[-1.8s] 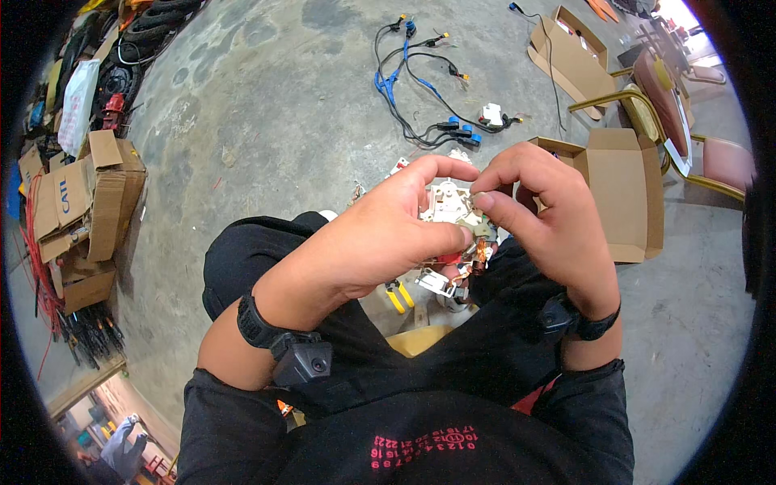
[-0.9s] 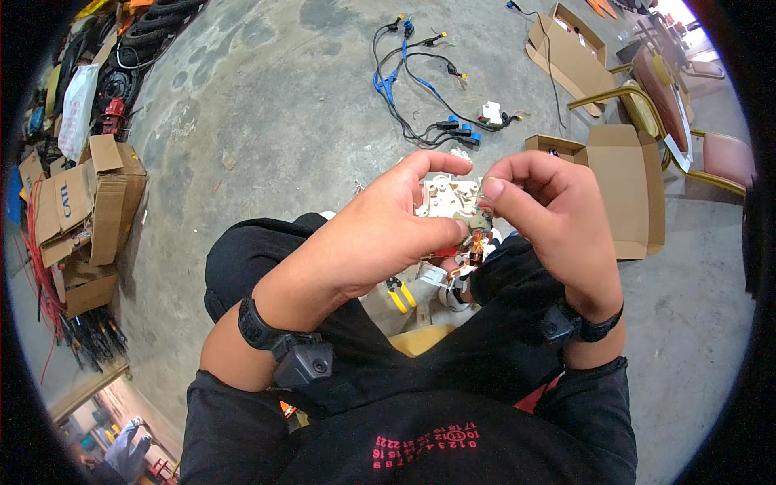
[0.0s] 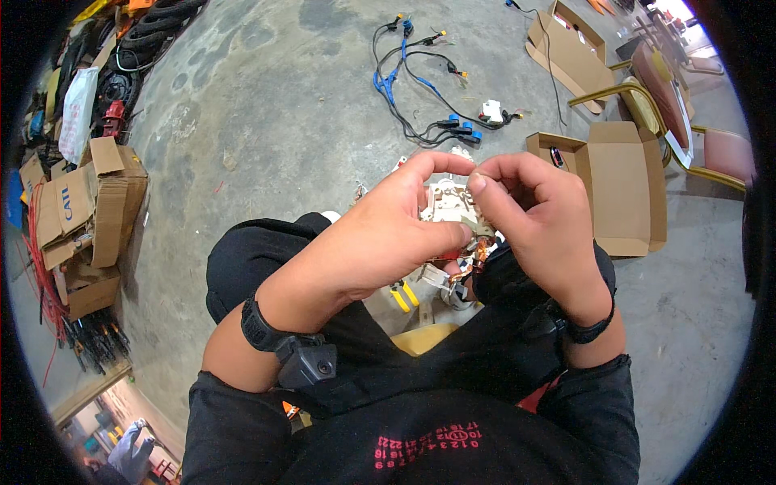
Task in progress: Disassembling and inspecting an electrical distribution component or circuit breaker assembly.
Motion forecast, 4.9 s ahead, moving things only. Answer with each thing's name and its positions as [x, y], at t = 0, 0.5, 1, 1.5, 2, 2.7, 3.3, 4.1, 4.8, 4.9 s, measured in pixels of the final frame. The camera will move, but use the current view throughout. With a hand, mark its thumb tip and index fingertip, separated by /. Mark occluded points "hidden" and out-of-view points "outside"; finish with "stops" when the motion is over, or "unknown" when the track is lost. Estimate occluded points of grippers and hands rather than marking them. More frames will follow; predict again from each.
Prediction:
white circuit breaker housing with red block: [447, 212] [447, 212] [446, 212] [447, 216] [446, 221] [451, 223] [453, 235] [465, 253] [448, 218] [442, 211]
breaker trip mechanism with copper coil: [481, 239] [482, 238] [479, 237] [478, 240] [480, 242] [483, 244] [482, 259] [484, 268] [481, 239] [478, 224]
right hand: [479, 181]/[482, 180] [486, 186]/[486, 181] [487, 194]/[488, 185] [490, 205]/[495, 198] [485, 210]/[487, 199] [490, 206]/[485, 190] [493, 224]/[485, 207] [494, 221]/[486, 206] [508, 163]/[500, 158] [505, 169]/[501, 162]

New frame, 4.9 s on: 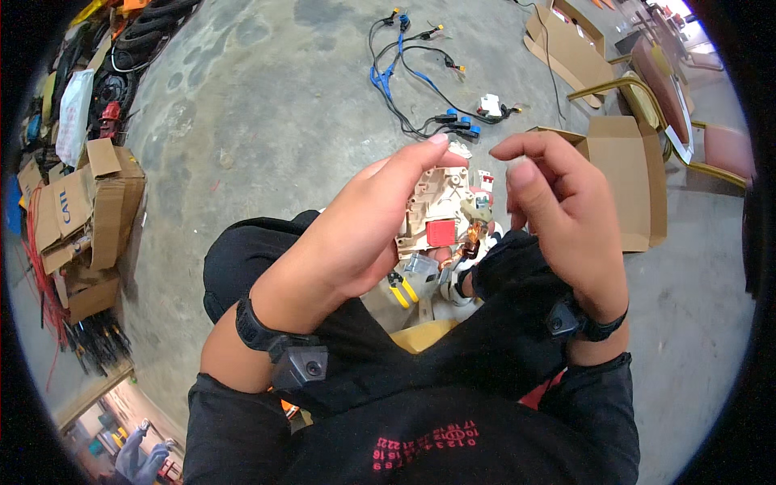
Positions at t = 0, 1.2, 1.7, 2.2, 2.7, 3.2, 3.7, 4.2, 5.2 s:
breaker trip mechanism with copper coil: [478, 222] [472, 202] [477, 199] [480, 199] [477, 206] [481, 206] [483, 207] [480, 210] [476, 204]
left hand: [435, 141]/[474, 167] [417, 136]/[460, 155] [420, 134]/[464, 156] [425, 136]/[471, 158] [423, 135]/[469, 158] [418, 132]/[465, 155] [418, 135]/[465, 154] [422, 136]/[468, 157] [406, 126]/[463, 156]
right hand: [505, 166]/[501, 158] [479, 187]/[476, 173] [482, 184]/[478, 168] [483, 187]/[480, 168] [482, 193]/[482, 175] [488, 197]/[481, 173] [493, 197]/[481, 175] [491, 198]/[478, 176] [484, 188]/[483, 176]

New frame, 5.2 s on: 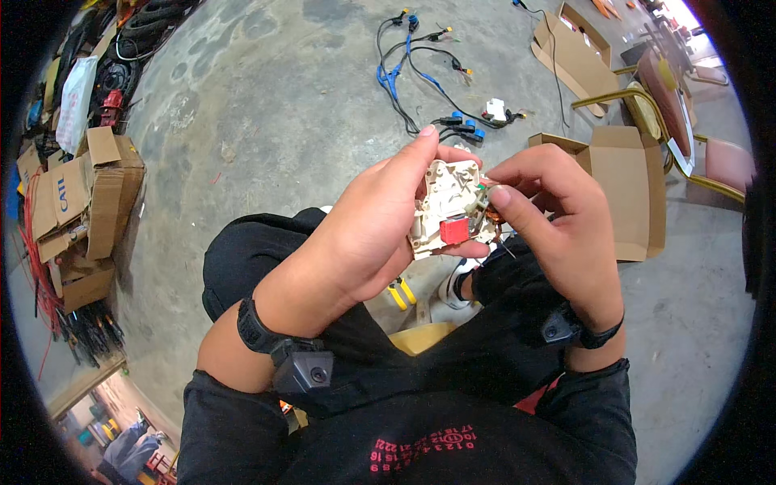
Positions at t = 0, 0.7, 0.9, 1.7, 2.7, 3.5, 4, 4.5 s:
white circuit breaker housing with red block: [449, 209] [444, 203] [444, 203] [442, 202] [463, 210] [479, 232] stops
breaker trip mechanism with copper coil: [487, 210] [477, 211] [477, 210] [482, 204] [523, 181] [522, 210] [531, 205] [534, 211]
left hand: [421, 128]/[475, 161] [406, 117]/[472, 154] [405, 117]/[471, 153] [403, 118]/[471, 154] [427, 125]/[506, 167] [427, 130]/[516, 184] [421, 120]/[528, 192] [420, 115]/[530, 207]
right hand: [497, 194]/[496, 181] [494, 210]/[490, 180] [494, 208]/[491, 180] [503, 209]/[502, 184] [539, 173]/[541, 149] [534, 203]/[540, 189] [545, 185]/[551, 172] [532, 179]/[543, 163]

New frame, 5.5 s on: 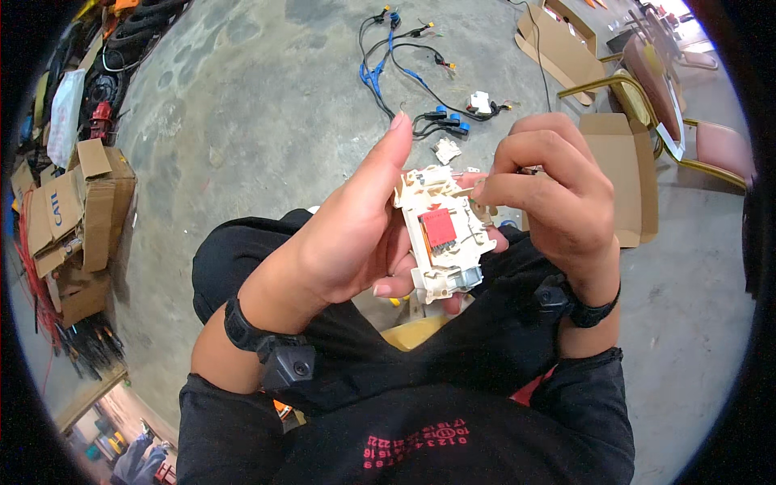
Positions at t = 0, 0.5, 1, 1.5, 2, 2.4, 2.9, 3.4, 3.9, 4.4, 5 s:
white circuit breaker housing with red block: [446, 233] [440, 238] [436, 245] [421, 258] [429, 260] [426, 257] [421, 242] [427, 238] [432, 248] [437, 245] [444, 259]
breaker trip mechanism with copper coil: [481, 205] [490, 207] [501, 221] [496, 222] [492, 223] [490, 226] [489, 231] [476, 211] [470, 229] [470, 227] [488, 232]
left hand: [387, 116]/[491, 191] [395, 121]/[479, 182] [388, 122]/[488, 190] [390, 125]/[486, 218] [401, 125]/[484, 201] [395, 120]/[489, 207] [374, 110]/[484, 194] [380, 113]/[477, 194] [405, 131]/[484, 227] [405, 130]/[483, 231] [414, 122]/[490, 240]
right hand: [500, 205]/[489, 183] [496, 196]/[498, 177] [499, 207]/[502, 185] [483, 245]/[488, 226] [485, 233]/[488, 196] [491, 239]/[488, 221] [498, 221]/[481, 208] [486, 207]/[483, 184] [481, 210]/[471, 201] [480, 218]/[471, 203] [485, 226]/[477, 210]

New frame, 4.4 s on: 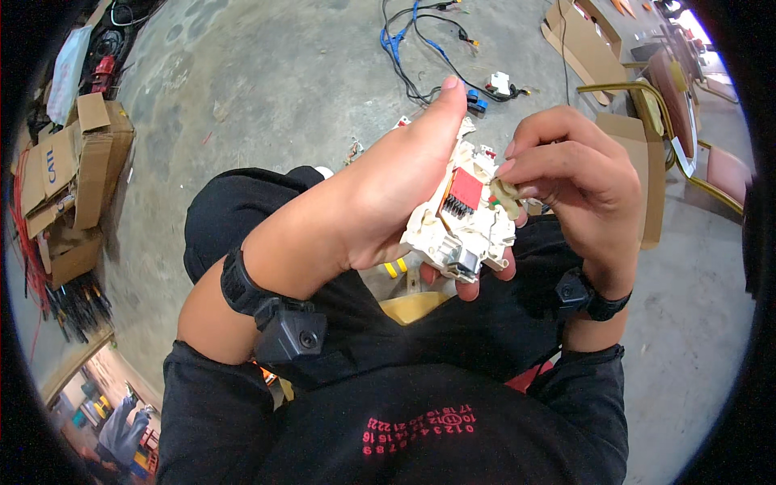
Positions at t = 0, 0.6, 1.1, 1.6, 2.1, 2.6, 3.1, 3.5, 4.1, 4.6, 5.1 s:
white circuit breaker housing with red block: [468, 213] [478, 228] [495, 240] [471, 243] [477, 259] [477, 255] [471, 251] stops
breaker trip mechanism with copper coil: [508, 198] [529, 205] [538, 198] [526, 203] [527, 204] [522, 197] [521, 198] [520, 199] [517, 201] [507, 215] [507, 217]
left hand: [448, 87]/[516, 204] [463, 77]/[526, 214] [470, 72]/[518, 200] [451, 42]/[526, 206] [483, 75]/[515, 219] [482, 83]/[511, 229] [474, 69]/[517, 217] [480, 80]/[514, 226] [474, 67]/[516, 216] [472, 74]/[513, 218] [452, 80]/[508, 216]
right hand: [517, 190]/[514, 171] [524, 199]/[522, 179] [526, 202]/[539, 182] [531, 223]/[532, 199] [535, 228]/[537, 199] [531, 224]/[527, 193] [532, 230]/[526, 198] [528, 235]/[521, 198] [529, 232]/[521, 192] [517, 231]/[520, 198] [528, 229]/[528, 198]

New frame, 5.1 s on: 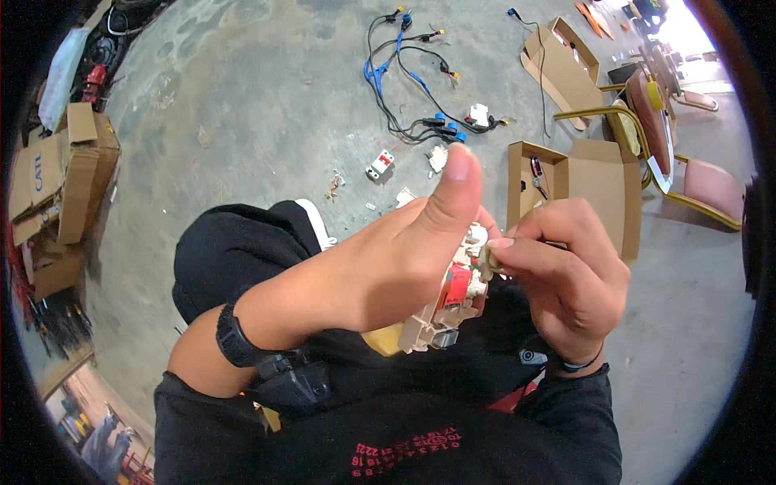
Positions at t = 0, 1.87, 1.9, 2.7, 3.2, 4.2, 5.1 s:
white circuit breaker housing with red block: [455, 291] [417, 179] [415, 178] [410, 161] [409, 164] [432, 165] [451, 177]
breaker trip mechanism with copper coil: [489, 258] [526, 231] [524, 230] [448, 268] [444, 253] [469, 227] [475, 215]
left hand: [443, 138]/[489, 255] [373, 82]/[480, 130] [373, 83]/[478, 127] [348, 99]/[432, 79] [352, 98]/[437, 52] [368, 73]/[461, 83] [387, 101]/[481, 109]
right hand: [508, 268]/[508, 242] [531, 224]/[541, 193] [530, 224]/[539, 193] [459, 252]/[447, 236] [467, 231]/[452, 221] [489, 204]/[474, 204] [498, 196]/[479, 190]

